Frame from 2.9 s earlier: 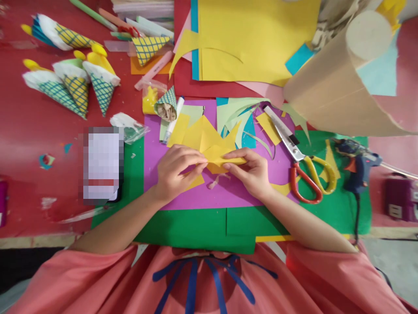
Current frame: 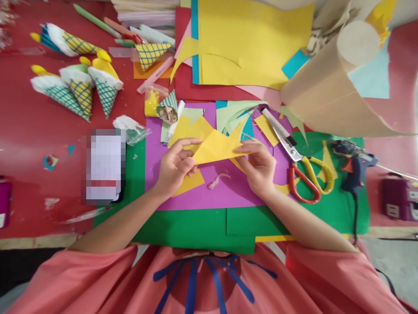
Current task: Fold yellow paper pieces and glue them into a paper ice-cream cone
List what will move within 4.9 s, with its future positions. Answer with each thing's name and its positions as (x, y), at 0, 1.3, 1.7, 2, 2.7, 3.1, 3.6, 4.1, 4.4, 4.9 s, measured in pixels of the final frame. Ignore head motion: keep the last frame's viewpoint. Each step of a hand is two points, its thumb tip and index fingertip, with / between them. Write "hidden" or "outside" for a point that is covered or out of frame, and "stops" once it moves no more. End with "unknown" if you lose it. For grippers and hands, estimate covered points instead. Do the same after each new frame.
small yellow paper square: (217, 149) (225, 144) (227, 146) (231, 148) (229, 161) (228, 158) (227, 154) (227, 152) (229, 145) (220, 140)
left hand: (196, 158)/(200, 143) (206, 167)/(209, 146) (207, 170)/(217, 149) (211, 179)/(220, 155) (211, 166)/(220, 161) (211, 165)/(219, 158) (211, 168)/(220, 154) (214, 162)/(219, 149) (215, 150)/(223, 141) (209, 143)/(213, 137)
right hand: (238, 154)/(235, 152) (246, 141)/(239, 139) (236, 149)/(233, 138) (229, 154)/(229, 143) (227, 160)/(221, 153) (230, 155)/(220, 148) (229, 155)/(217, 149) (222, 155)/(219, 161) (223, 150)/(224, 149) (220, 137)/(218, 143)

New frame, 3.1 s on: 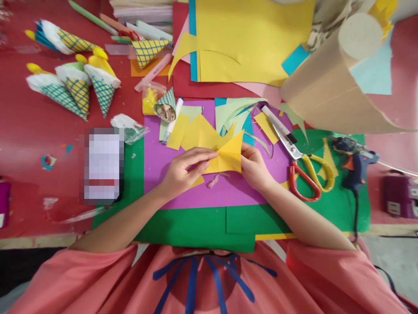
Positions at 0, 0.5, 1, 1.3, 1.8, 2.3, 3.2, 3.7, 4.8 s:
small yellow paper square: (227, 156) (226, 152) (226, 150) (228, 143) (219, 138) (221, 141) (223, 139) (224, 140) (219, 141)
left hand: (209, 164)/(218, 156) (210, 166)/(219, 152) (213, 160)/(218, 147) (214, 148)/(222, 140) (208, 142)/(212, 135) (208, 142)/(211, 133) (208, 142)/(210, 134) (206, 147)/(212, 132) (207, 143)/(210, 131)
right hand: (228, 153)/(219, 146) (227, 153)/(216, 147) (221, 153)/(218, 160) (221, 148)/(223, 147) (219, 134)/(217, 141) (221, 135)/(219, 134) (225, 134)/(224, 130) (229, 135)/(226, 131) (221, 137)/(223, 127)

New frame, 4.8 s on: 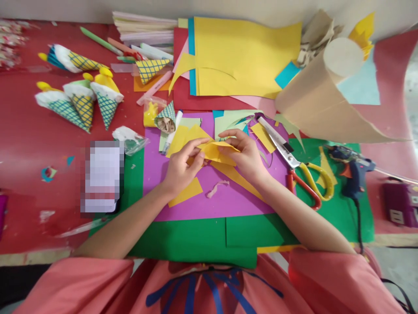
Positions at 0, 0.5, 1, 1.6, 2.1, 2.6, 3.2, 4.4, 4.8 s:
small yellow paper square: (217, 152) (216, 152) (215, 152) (217, 156) (221, 156) (219, 159) (214, 158) (215, 159) (215, 163)
left hand: (206, 153)/(208, 141) (207, 156)/(213, 147) (205, 155)/(211, 145) (209, 159)/(214, 147) (208, 160)/(215, 148) (201, 158)/(213, 154) (201, 155)/(208, 143) (207, 156)/(211, 151) (210, 158)/(211, 156)
right hand: (219, 148)/(220, 138) (208, 158)/(216, 140) (210, 162)/(210, 144) (219, 158)/(215, 144) (219, 157)/(218, 147) (226, 136)/(216, 144) (217, 152)/(218, 152) (219, 150)/(222, 156) (215, 157)/(217, 161)

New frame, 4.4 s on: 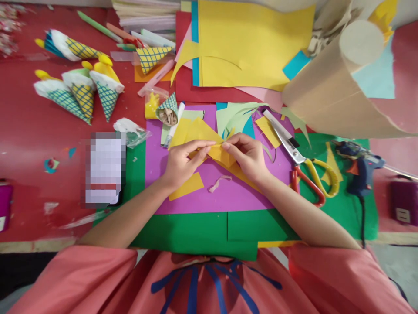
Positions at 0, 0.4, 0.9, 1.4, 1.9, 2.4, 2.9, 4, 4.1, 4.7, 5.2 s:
small yellow paper square: (218, 153) (218, 157) (217, 154) (217, 152) (216, 152) (216, 157) (218, 160) (219, 140) (220, 140) (223, 144) (223, 143)
left hand: (210, 149)/(214, 145) (213, 152)/(214, 150) (210, 149)/(210, 151) (210, 148)/(209, 147) (204, 143)/(205, 147) (210, 152)/(211, 157) (212, 155)/(211, 159) (206, 146)/(206, 146) (206, 146)/(207, 146) (214, 155)/(213, 151) (212, 155)/(213, 154)
right hand: (223, 143)/(226, 150) (218, 151)/(220, 155) (220, 147)/(221, 151) (223, 144)/(223, 148) (222, 144)/(222, 148) (218, 149)/(220, 154) (220, 148)/(222, 153) (230, 140)/(228, 144) (226, 144)/(221, 147) (219, 153)/(216, 152) (218, 154)/(216, 152)

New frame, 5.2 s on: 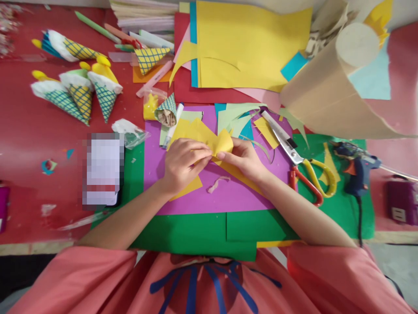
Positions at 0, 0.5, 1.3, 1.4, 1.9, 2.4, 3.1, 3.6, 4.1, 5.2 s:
small yellow paper square: (221, 144) (222, 146) (221, 145) (220, 145) (220, 147) (220, 148) (215, 150) (213, 157) (211, 156) (213, 145)
left hand: (210, 156)/(212, 155) (211, 157)/(213, 157) (209, 159)/(214, 158) (210, 159)/(214, 158) (211, 159)/(214, 160) (210, 161)/(215, 161) (207, 152)/(208, 150) (208, 153)/(210, 154) (206, 151)/(207, 153) (202, 146)/(204, 136)
right hand: (217, 155)/(215, 153) (216, 157)/(216, 154) (216, 158)/(213, 154) (216, 159)/(212, 155) (215, 159)/(210, 156) (215, 159)/(209, 156) (218, 150)/(224, 140) (214, 154)/(214, 152) (218, 151)/(217, 150) (236, 143)/(233, 122)

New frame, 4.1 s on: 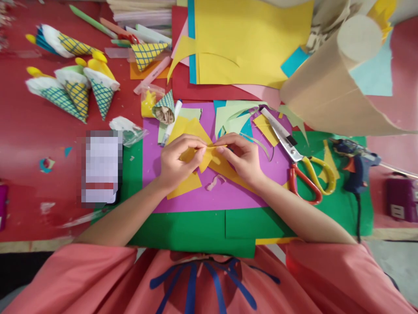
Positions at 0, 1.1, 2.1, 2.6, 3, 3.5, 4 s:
small yellow paper square: (209, 154) (211, 142) (213, 143) (216, 141) (216, 143) (215, 147) (215, 149)
left hand: (204, 148)/(206, 150) (201, 144)/(202, 134) (202, 149)/(209, 146) (206, 149)/(207, 145) (204, 147)/(202, 146) (205, 148)/(204, 141) (205, 146)/(204, 153)
right hand: (216, 148)/(215, 148) (234, 141)/(231, 118) (217, 150)/(213, 142) (221, 147)/(222, 145) (217, 147)/(223, 146) (218, 144)/(226, 131) (219, 144)/(219, 137)

